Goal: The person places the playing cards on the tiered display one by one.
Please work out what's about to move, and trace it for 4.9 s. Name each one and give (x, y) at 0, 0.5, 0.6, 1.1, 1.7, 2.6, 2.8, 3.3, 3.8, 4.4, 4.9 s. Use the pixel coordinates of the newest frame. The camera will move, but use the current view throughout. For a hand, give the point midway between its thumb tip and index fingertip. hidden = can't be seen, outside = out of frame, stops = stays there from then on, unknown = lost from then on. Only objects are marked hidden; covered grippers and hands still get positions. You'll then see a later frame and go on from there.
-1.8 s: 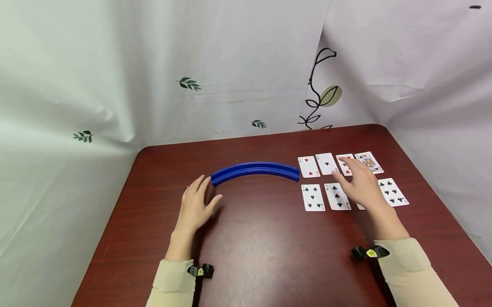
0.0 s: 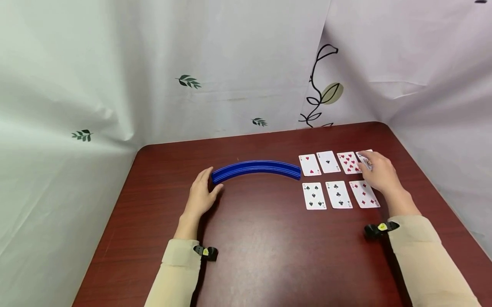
right hand: (361, 158) (365, 158) (364, 158) (368, 158) (371, 160) (371, 159) (372, 159) (372, 156) (375, 152) (378, 149) (374, 147)

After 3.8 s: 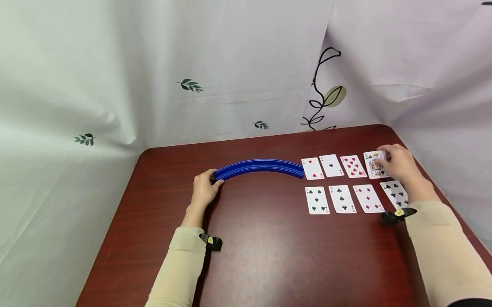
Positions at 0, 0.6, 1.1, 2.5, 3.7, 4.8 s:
king of spades playing card: (377, 165) (376, 162) (369, 160) (327, 152) (298, 150) (280, 151)
right hand: (379, 155) (382, 152) (378, 151) (334, 146) (304, 143) (283, 144)

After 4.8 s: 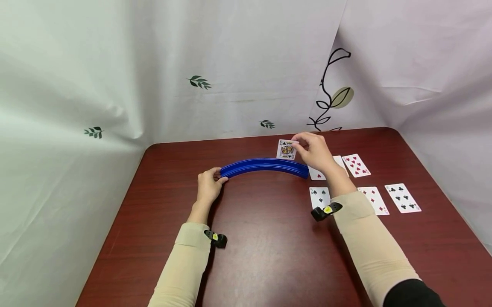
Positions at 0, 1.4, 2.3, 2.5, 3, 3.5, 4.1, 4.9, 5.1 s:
king of spades playing card: (287, 150) (265, 152) (250, 155) (249, 156) (242, 157) (236, 159) (232, 159) (228, 159) (227, 160)
right hand: (290, 143) (266, 145) (251, 148) (249, 149) (242, 150) (236, 151) (231, 152) (228, 154) (228, 156)

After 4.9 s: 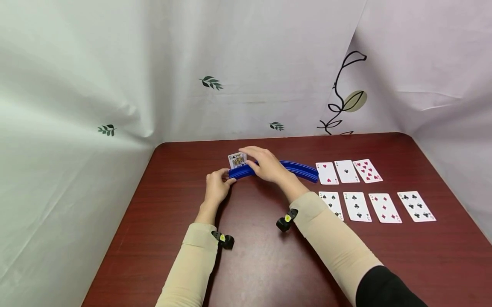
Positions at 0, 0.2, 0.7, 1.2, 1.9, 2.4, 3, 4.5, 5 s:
right hand: (238, 155) (238, 157) (250, 156) (264, 159) (276, 159) (287, 161) (302, 161) (342, 161) (352, 162)

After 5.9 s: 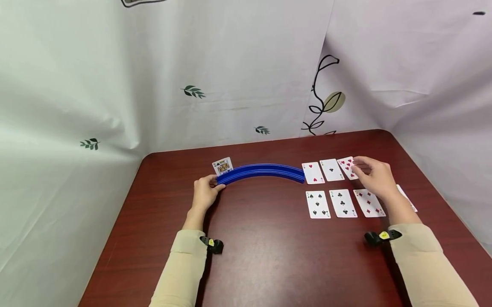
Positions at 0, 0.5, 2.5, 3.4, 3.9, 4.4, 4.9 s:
right hand: (354, 164) (364, 169) (393, 191) (394, 194) (397, 192) (397, 199) (401, 197)

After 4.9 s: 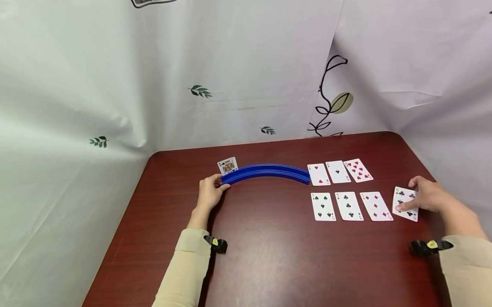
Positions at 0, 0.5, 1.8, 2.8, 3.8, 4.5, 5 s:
seven of clubs playing card: (405, 204) (408, 196) (394, 179) (379, 175) (360, 172) (346, 167) (336, 167)
right hand: (409, 201) (414, 189) (405, 173) (387, 169) (366, 166) (350, 161) (342, 161)

